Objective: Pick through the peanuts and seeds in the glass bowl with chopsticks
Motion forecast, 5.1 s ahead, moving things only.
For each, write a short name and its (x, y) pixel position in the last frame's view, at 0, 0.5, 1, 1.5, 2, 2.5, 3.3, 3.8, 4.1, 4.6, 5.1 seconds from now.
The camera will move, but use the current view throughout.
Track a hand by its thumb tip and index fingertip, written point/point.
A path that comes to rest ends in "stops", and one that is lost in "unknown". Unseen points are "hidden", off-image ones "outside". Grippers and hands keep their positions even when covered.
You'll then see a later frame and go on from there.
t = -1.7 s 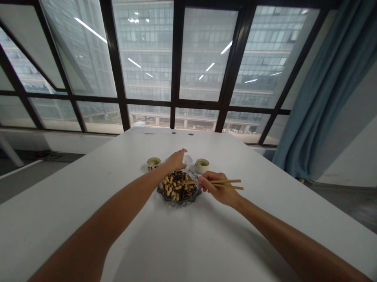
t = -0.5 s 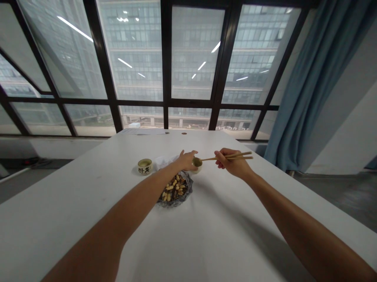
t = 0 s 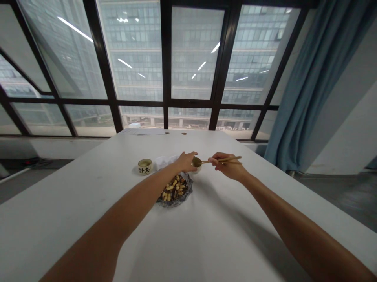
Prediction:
pair of wooden chopsticks: (219, 161) (223, 159) (207, 175) (201, 170) (200, 174) (205, 175) (203, 182) (200, 186) (199, 185) (199, 185) (201, 179)
left hand: (196, 171)/(198, 155) (188, 165)/(186, 156) (161, 163)/(163, 159) (149, 167)/(143, 157) (150, 167)/(145, 159) stops
right hand: (207, 158)/(212, 164) (211, 152)/(214, 163) (196, 165)/(202, 180) (195, 159)/(195, 173) (195, 164)/(194, 175) (194, 165)/(195, 177) (186, 176)/(190, 184) (184, 182)/(189, 188) (184, 181)/(189, 188) (183, 180)/(189, 189) (189, 173)/(192, 184)

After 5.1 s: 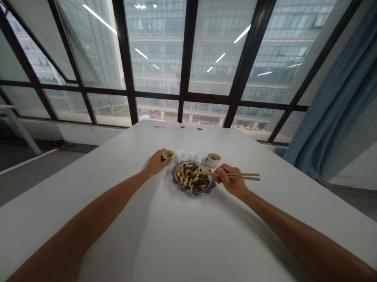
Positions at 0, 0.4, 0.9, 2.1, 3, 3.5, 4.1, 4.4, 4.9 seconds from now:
pair of wooden chopsticks: (227, 175) (221, 187) (224, 190) (220, 194) (224, 184) (217, 200) (225, 180) (229, 180) (230, 180)
right hand: (215, 167)/(216, 178) (208, 181)/(209, 186) (211, 183)/(209, 187) (208, 189)/(207, 191) (217, 175)/(214, 184) (204, 192)/(206, 197) (221, 169)/(217, 178) (229, 169)/(224, 177) (231, 169)/(224, 177)

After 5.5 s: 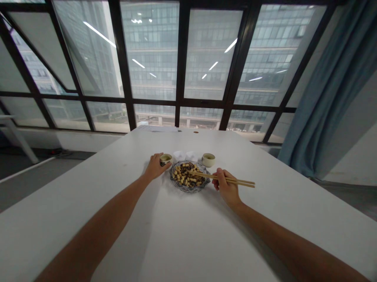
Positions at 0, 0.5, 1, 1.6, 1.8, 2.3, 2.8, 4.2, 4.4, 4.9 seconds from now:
pair of wooden chopsticks: (221, 179) (225, 177) (223, 176) (224, 175) (224, 174) (225, 167) (202, 154) (222, 165) (225, 173) (223, 175)
pale green cup with black characters: (166, 161) (165, 159) (162, 159) (159, 156) (159, 156) (159, 156) (159, 156) (164, 159) stops
left hand: (170, 163)/(165, 154) (166, 163)/(166, 150) (166, 161)/(160, 150) (182, 158)/(179, 148) (181, 158)/(182, 146) (181, 159)/(180, 147) (182, 161)/(179, 151) (164, 164)/(160, 153) stops
right hand: (218, 169)/(213, 178) (223, 166)/(217, 174) (222, 165)/(216, 174) (221, 164)/(216, 174) (222, 164)/(216, 173) (224, 156)/(217, 165) (198, 147)/(198, 156) (215, 156)/(213, 167) (219, 162)/(216, 172) (215, 166)/(214, 177)

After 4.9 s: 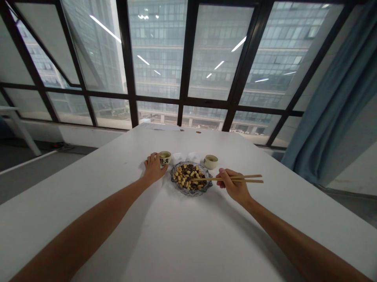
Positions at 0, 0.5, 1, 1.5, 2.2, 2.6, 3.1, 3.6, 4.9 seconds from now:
pair of wooden chopsticks: (227, 179) (226, 178) (228, 178) (226, 181) (229, 178) (230, 173) (230, 188) (230, 186) (236, 175)
left hand: (166, 165)/(161, 154) (167, 163)/(165, 154) (168, 164)/(168, 157) (167, 164)/(168, 157) (167, 164)/(168, 157) (167, 164)/(168, 157) (168, 163)/(161, 149) (166, 165)/(167, 151) (195, 161)/(201, 147)
right hand: (219, 169)/(216, 180) (223, 167)/(217, 176) (223, 168)/(217, 176) (217, 173)/(215, 184) (221, 168)/(218, 179) (229, 161)/(223, 171) (216, 181)/(214, 184) (216, 180)/(213, 182) (230, 168)/(226, 173)

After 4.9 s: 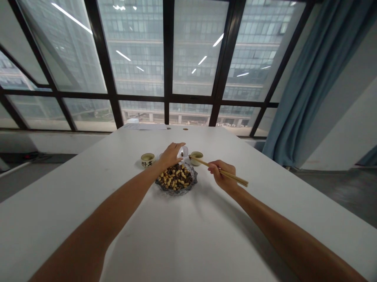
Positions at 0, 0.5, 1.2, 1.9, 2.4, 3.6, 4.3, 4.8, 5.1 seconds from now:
pair of wooden chopsticks: (217, 170) (203, 158) (211, 170) (213, 166) (213, 166) (210, 178) (211, 174) (220, 162) (222, 160)
left hand: (181, 159)/(185, 145) (182, 161)/(181, 146) (174, 160)/(173, 153) (157, 167)/(160, 165) (157, 167)/(159, 165) (153, 165)/(145, 152) (153, 167)/(149, 153) (163, 156)/(154, 147) (183, 161)/(179, 148)
right hand: (210, 163)/(208, 169) (196, 152)/(196, 159) (199, 164)/(205, 175) (203, 158)/(205, 170) (201, 161)/(205, 171) (197, 174)/(199, 177) (199, 169)/(202, 175) (210, 155)/(209, 164) (213, 152)/(212, 161)

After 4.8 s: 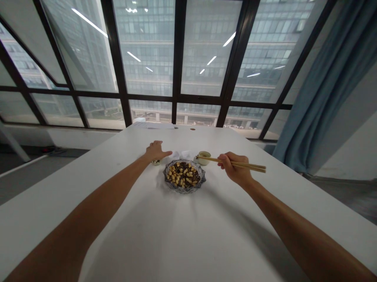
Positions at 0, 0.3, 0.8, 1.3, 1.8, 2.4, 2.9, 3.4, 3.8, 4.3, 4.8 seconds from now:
pair of wooden chopsticks: (230, 162) (231, 160) (225, 167) (231, 162) (211, 171) (212, 174) (219, 167) (217, 168) (211, 170) (210, 172) (216, 165)
small white cup: (186, 155) (186, 155) (194, 153) (187, 155) stops
left hand: (171, 155)/(163, 145) (190, 160)/(187, 147) (193, 159)/(196, 144) (191, 158)/(189, 147) (169, 154)/(169, 151) (162, 161)/(162, 154) (160, 161)/(157, 152) stops
right hand: (220, 155)/(218, 164) (223, 151)/(221, 160) (215, 162)/(212, 166) (225, 151)/(218, 163) (203, 162)/(204, 174) (199, 167)/(201, 174) (208, 158)/(209, 171) (203, 162)/(208, 174) (201, 164)/(204, 173) (200, 166)/(201, 174) (215, 155)/(213, 164)

